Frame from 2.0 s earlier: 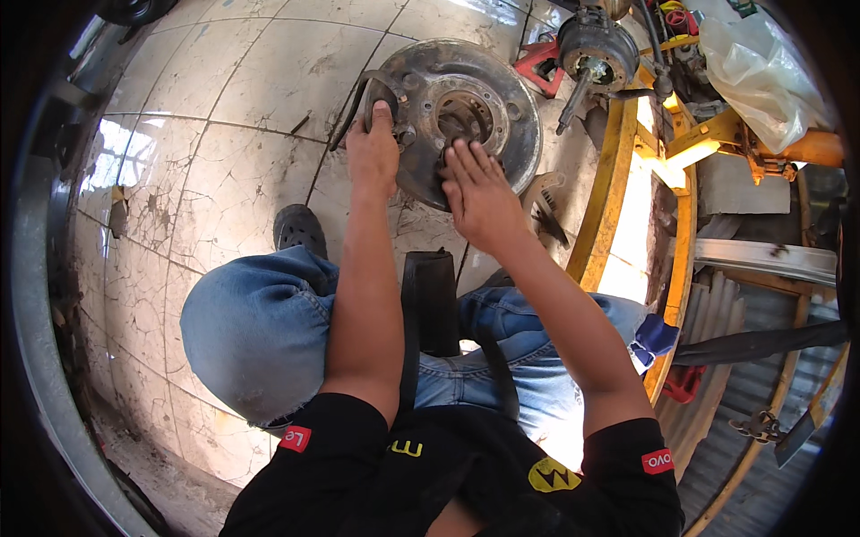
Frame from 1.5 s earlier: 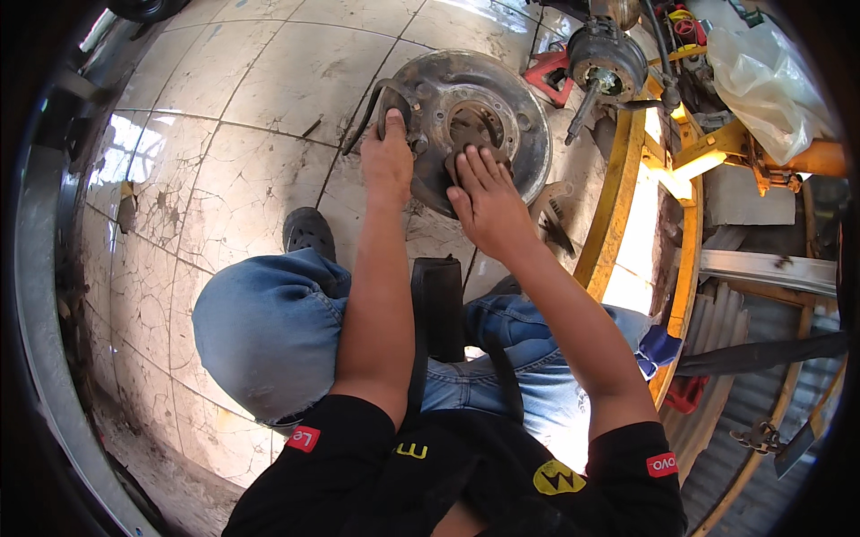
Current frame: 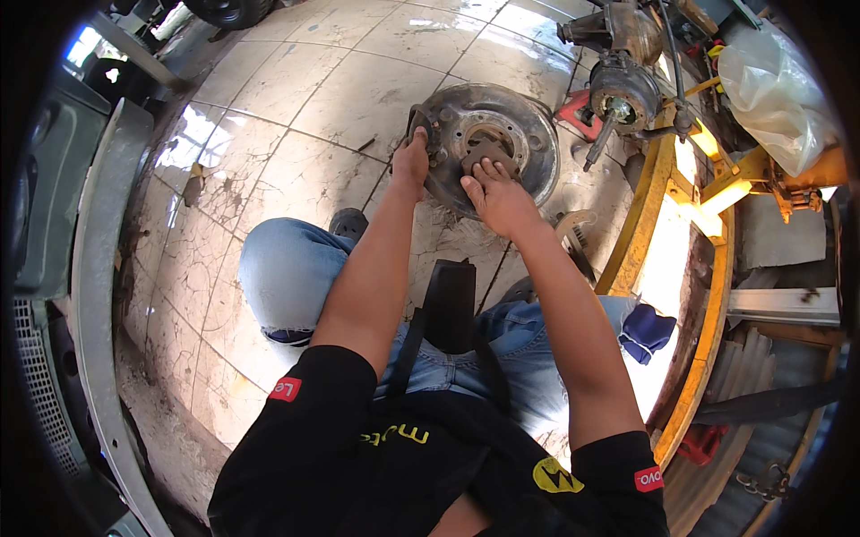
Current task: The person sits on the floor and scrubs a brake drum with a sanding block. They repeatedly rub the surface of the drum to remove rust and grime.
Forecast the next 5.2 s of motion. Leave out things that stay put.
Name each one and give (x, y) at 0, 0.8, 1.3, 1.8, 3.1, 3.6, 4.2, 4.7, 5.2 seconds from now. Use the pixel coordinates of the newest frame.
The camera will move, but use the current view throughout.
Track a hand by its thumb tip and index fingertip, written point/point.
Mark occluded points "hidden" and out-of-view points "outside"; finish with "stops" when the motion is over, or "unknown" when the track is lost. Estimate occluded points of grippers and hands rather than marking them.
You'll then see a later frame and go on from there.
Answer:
dark brown sandpaper piece: (488, 164) (489, 167) (486, 170) (482, 166) (487, 196) (489, 195) (485, 204) (489, 177) (488, 194)
right hand: (463, 181)/(478, 165) (464, 189)/(482, 177) (471, 198)/(479, 181) (486, 176)/(485, 155) (462, 218)/(475, 193) (469, 211)/(482, 188) (469, 219)/(481, 194) (461, 198)/(487, 169) (455, 219)/(484, 185)

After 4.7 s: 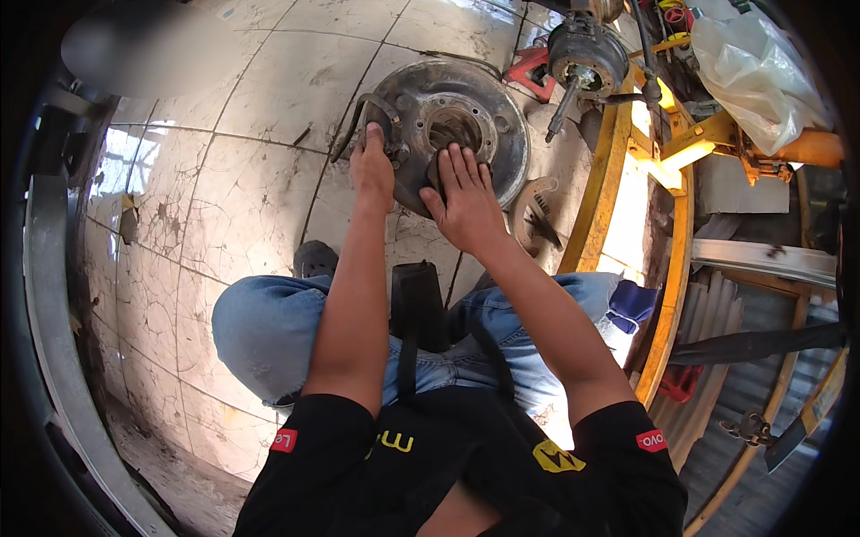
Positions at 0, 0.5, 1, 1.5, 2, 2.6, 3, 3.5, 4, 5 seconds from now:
dark brown sandpaper piece: (450, 166) (451, 185) (452, 180) (453, 174) (456, 187) (454, 180) (457, 179) (461, 178) (455, 183) hidden
right hand: (422, 196)/(447, 156) (419, 219)/(444, 175) unknown

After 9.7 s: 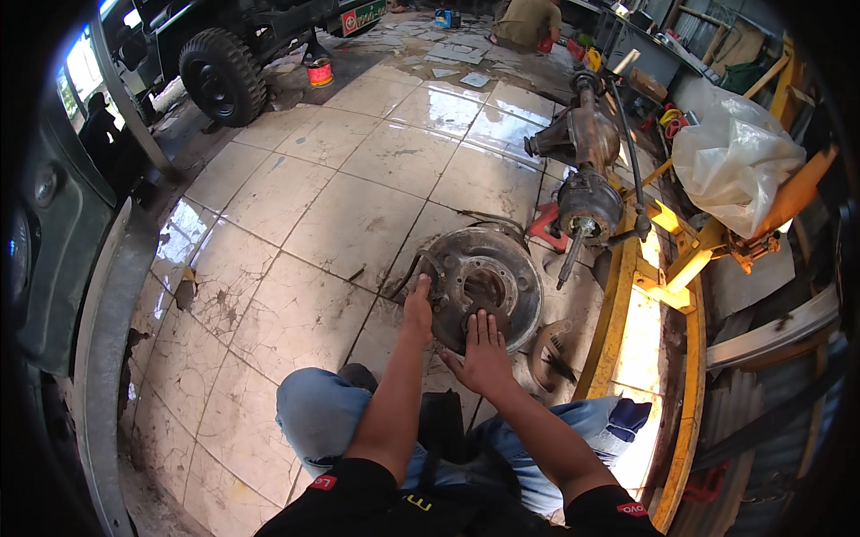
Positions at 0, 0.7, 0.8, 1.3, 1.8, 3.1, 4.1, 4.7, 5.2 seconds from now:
dark brown sandpaper piece: (482, 324) (468, 336) (480, 329) (477, 331) (472, 344) (478, 332) hidden (477, 334) (484, 317)

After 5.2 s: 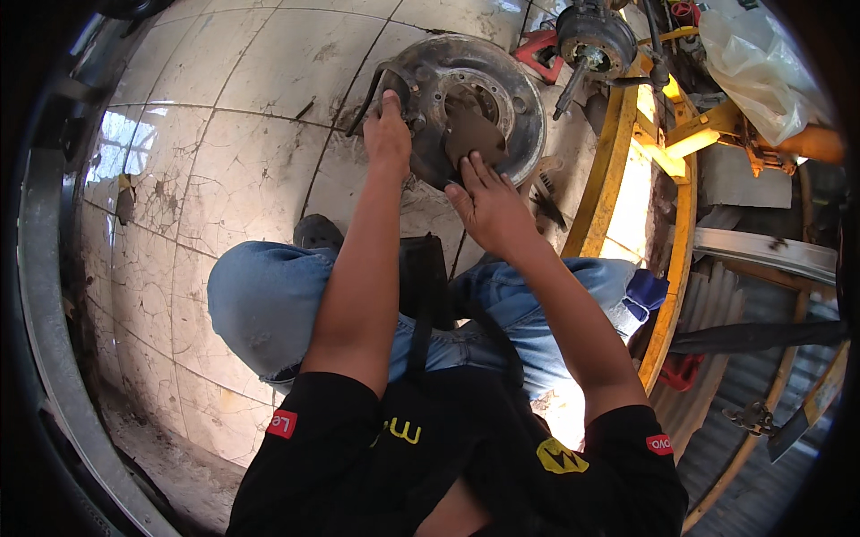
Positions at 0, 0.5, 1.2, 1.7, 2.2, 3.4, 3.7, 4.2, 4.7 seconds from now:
dark brown sandpaper piece: (474, 140) (474, 161) (467, 186) (468, 182) (469, 178) (479, 155) (478, 150) (477, 140) (472, 156)
right hand: (454, 183)/(471, 156) (437, 189)/(463, 150) (431, 214)/(455, 171) (432, 217)/(449, 172) (435, 217)/(452, 173) (443, 185)/(465, 146) unknown

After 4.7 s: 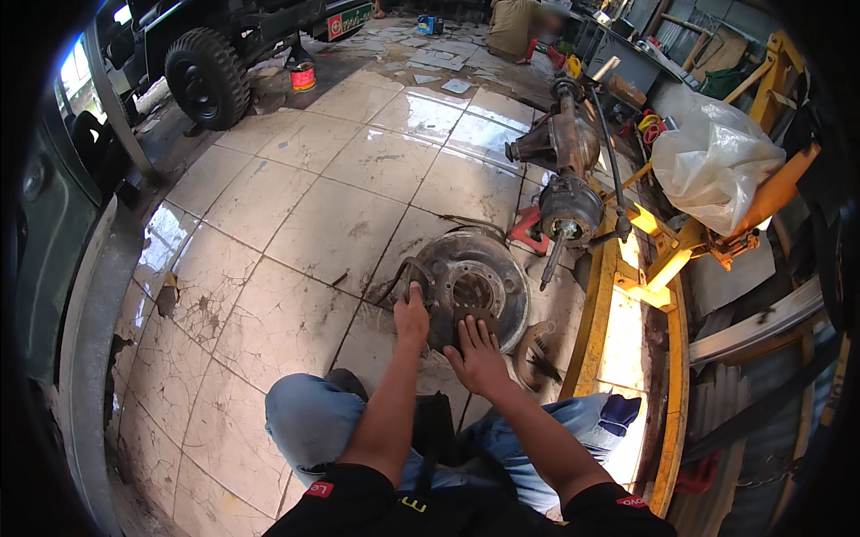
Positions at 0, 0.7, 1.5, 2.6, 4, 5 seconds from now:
dark brown sandpaper piece: (473, 329) (471, 309) (473, 317) (464, 340) (468, 329) (471, 334)
right hand: (447, 343)/(464, 317) (446, 337)/(462, 311) (445, 341)/(462, 313) (437, 365)/(458, 336) (444, 356)/(453, 331) (443, 367)/(465, 333)

